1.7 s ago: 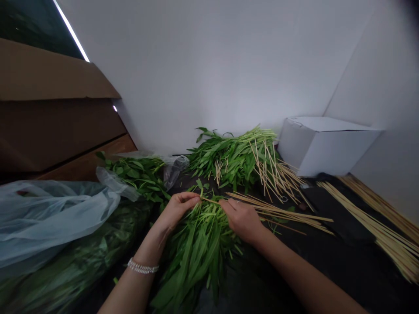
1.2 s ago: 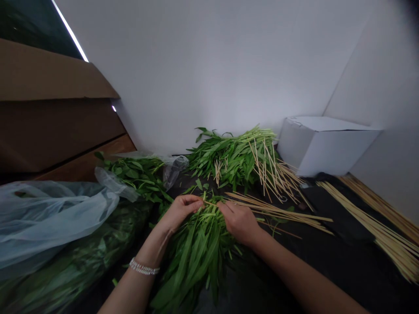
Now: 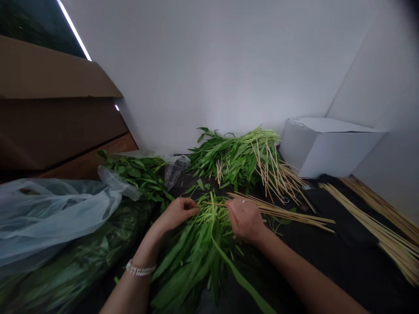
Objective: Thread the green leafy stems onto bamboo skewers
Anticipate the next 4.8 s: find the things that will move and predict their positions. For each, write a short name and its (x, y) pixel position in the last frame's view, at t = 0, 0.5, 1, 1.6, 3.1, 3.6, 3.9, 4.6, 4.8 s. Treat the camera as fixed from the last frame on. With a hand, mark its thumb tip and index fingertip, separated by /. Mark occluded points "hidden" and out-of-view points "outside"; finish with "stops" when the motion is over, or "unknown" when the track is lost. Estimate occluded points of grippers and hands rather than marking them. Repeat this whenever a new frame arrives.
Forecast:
bamboo skewer: (246, 210) (247, 210) (249, 214) (250, 216) (250, 219) (250, 219) (250, 219) (248, 214) (247, 214)
green leafy stem: (219, 249) (225, 251) (191, 230) (191, 233) (189, 235) (188, 237) (188, 236) (195, 241) (195, 240)
green leafy stem: (181, 239) (182, 239) (180, 231) (183, 232) (183, 231) (183, 232) (183, 232) (186, 230) (188, 231)
left hand: (201, 211)/(198, 213) (202, 211)/(198, 213) (198, 198)/(198, 196) (202, 198)/(201, 195) (203, 198)/(201, 198) (206, 203)/(203, 203) (207, 204)/(204, 203) (211, 220)/(209, 216) (206, 208)/(206, 208)
right hand: (230, 209)/(225, 210) (229, 209)/(225, 209) (230, 210)/(221, 203) (229, 211)/(220, 203) (227, 212)/(220, 206) (227, 213)/(218, 207) (227, 214)/(219, 208) (227, 211)/(225, 214) (228, 211)/(224, 213)

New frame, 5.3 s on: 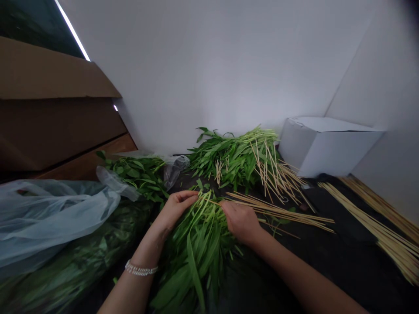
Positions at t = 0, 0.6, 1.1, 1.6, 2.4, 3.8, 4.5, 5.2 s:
green leafy stem: (190, 235) (189, 235) (188, 236) (187, 237) (186, 238) (192, 239) (197, 241) (196, 240)
green leafy stem: (177, 228) (178, 228) (178, 229) (179, 230) (181, 232) (184, 233) stops
left hand: (200, 197)/(200, 194) (202, 198)/(201, 195) (203, 198)/(202, 197) (203, 200)/(202, 199) (207, 204)/(206, 203) (201, 200)/(200, 198) (204, 200)/(205, 205) (199, 196)/(195, 194)

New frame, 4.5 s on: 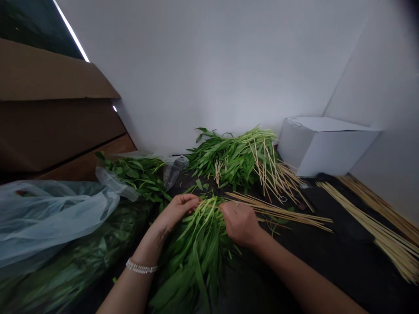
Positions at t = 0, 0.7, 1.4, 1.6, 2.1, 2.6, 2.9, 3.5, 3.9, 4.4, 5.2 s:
bamboo skewer: (242, 213) (243, 214) (246, 217) (246, 216) (247, 218) (246, 219) (241, 215) (237, 214) (236, 215) (238, 216) (224, 196)
green leafy stem: (195, 241) (194, 239) (193, 236) (193, 236) (193, 237) (193, 238) (188, 237) (187, 236) (187, 237) (187, 236) (178, 226)
green leafy stem: (185, 233) (186, 232) hidden hidden hidden hidden hidden hidden hidden hidden (169, 223)
green leafy stem: (181, 229) (185, 222) (180, 224) (179, 224) (181, 226) (180, 227) (178, 227) (176, 226) (175, 227) (175, 226) (165, 221)
left hand: (202, 200)/(203, 205) (197, 197)/(194, 195) (199, 197)/(200, 193) (200, 196)/(201, 192) (202, 200)/(203, 196) (203, 201)/(203, 198) (202, 199)/(202, 200) (199, 198)/(199, 195) (198, 197)/(197, 198) (195, 195)/(196, 194) (186, 190)/(183, 184)
right hand: (224, 212)/(220, 214) (222, 211)/(217, 206) (226, 210)/(217, 202) (226, 210)/(217, 202) (226, 211)/(216, 202) (226, 212)/(216, 202) (224, 210)/(215, 202) (226, 211)/(216, 203) (225, 212)/(216, 204) (226, 213)/(216, 205) (231, 201)/(225, 193)

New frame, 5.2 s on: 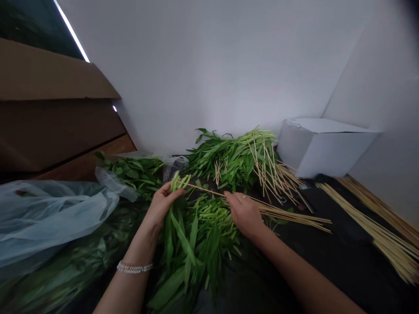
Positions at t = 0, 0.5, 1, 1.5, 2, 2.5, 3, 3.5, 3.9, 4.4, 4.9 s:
bamboo skewer: (224, 196) (228, 167) (264, 158) (264, 164) (264, 164) (264, 164) (264, 164) hidden hidden hidden hidden
bamboo skewer: hidden hidden hidden hidden hidden (265, 210) (269, 211) (263, 208) (248, 211) stops
green leafy stem: (178, 227) (181, 165) (237, 138) hidden hidden hidden hidden hidden hidden hidden hidden
green leafy stem: (173, 223) (177, 167) hidden hidden hidden hidden hidden hidden hidden hidden hidden
green leafy stem: (169, 223) (175, 168) hidden hidden hidden hidden hidden hidden hidden hidden hidden
green leafy stem: (166, 222) (172, 168) hidden hidden hidden hidden hidden hidden hidden hidden hidden
green leafy stem: hidden (193, 237) (193, 237) (193, 237) (193, 237) (193, 237) (192, 238) (197, 236) (187, 224) (188, 230) (187, 230)
left hand: (186, 190)/(183, 185) (188, 193)/(182, 179) (194, 195)/(191, 179) (195, 196)/(194, 182) (199, 197)/(194, 206) (200, 206)/(200, 209) (212, 209)/(211, 208) (212, 207)/(213, 209) (203, 198)/(202, 189) (203, 197)/(203, 194) (201, 195)/(201, 195)
right hand: (231, 202)/(225, 193) (245, 187)/(240, 185) (267, 177)/(265, 169) (276, 177)/(271, 167) (239, 205)/(242, 204) (238, 198)/(240, 203) (242, 200)/(240, 200) (240, 192)/(238, 193) (228, 205)/(221, 200) stops

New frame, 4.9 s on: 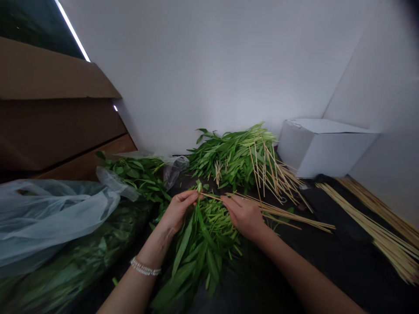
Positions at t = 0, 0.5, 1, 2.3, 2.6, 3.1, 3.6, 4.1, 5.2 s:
bamboo skewer: (249, 211) (249, 213) (249, 217) (249, 201) (246, 207) (248, 211) (248, 212) (249, 214) (247, 215)
green leafy stem: (187, 229) (188, 231) (192, 229) (220, 222) (210, 224) (205, 224) (203, 225) stops
green leafy stem: hidden hidden hidden (203, 228) (199, 218) (198, 220) (198, 221) (200, 222) (204, 224)
left hand: (201, 195)/(202, 195) (204, 197)/(203, 195) (208, 201)/(208, 201) (207, 203)/(207, 202) (193, 190)/(193, 184) (199, 194)/(200, 190) (201, 195)/(200, 191) (203, 197)/(202, 194) (205, 200)/(205, 197)
right hand: (228, 205)/(220, 198) (227, 207)/(220, 199) (225, 209)/(217, 202) (237, 198)/(231, 196) (230, 203)/(224, 199) (227, 206)/(221, 199) (228, 206)/(221, 200) (227, 207)/(220, 202) (226, 209)/(218, 203)

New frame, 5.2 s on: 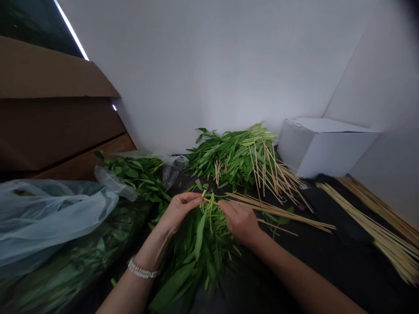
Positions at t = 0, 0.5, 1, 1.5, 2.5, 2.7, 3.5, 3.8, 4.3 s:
bamboo skewer: (246, 215) (240, 212) (240, 212) (240, 202) (242, 200) (241, 207) stops
green leafy stem: (201, 228) (199, 227) (199, 225) (211, 222) (220, 222) (208, 224) (206, 224) stops
green leafy stem: (204, 224) (206, 225) (209, 225) (214, 225) (214, 220) (205, 221) (203, 222) stops
green leafy stem: hidden hidden hidden (198, 228) (196, 218) (193, 220) (191, 222) stops
left hand: (204, 201)/(204, 197) (207, 201)/(207, 200) (204, 199)/(207, 197) (210, 200)/(216, 205) (195, 190)/(194, 189) (193, 189)/(194, 184) (192, 189)/(193, 186) (192, 190)/(192, 187) (197, 192)/(196, 191)
right hand: (225, 209)/(218, 203) (223, 208)/(218, 202) (224, 208)/(218, 202) (233, 200)/(227, 195) (234, 198)/(229, 196) (229, 202)/(224, 199) (227, 204)/(221, 199) stops

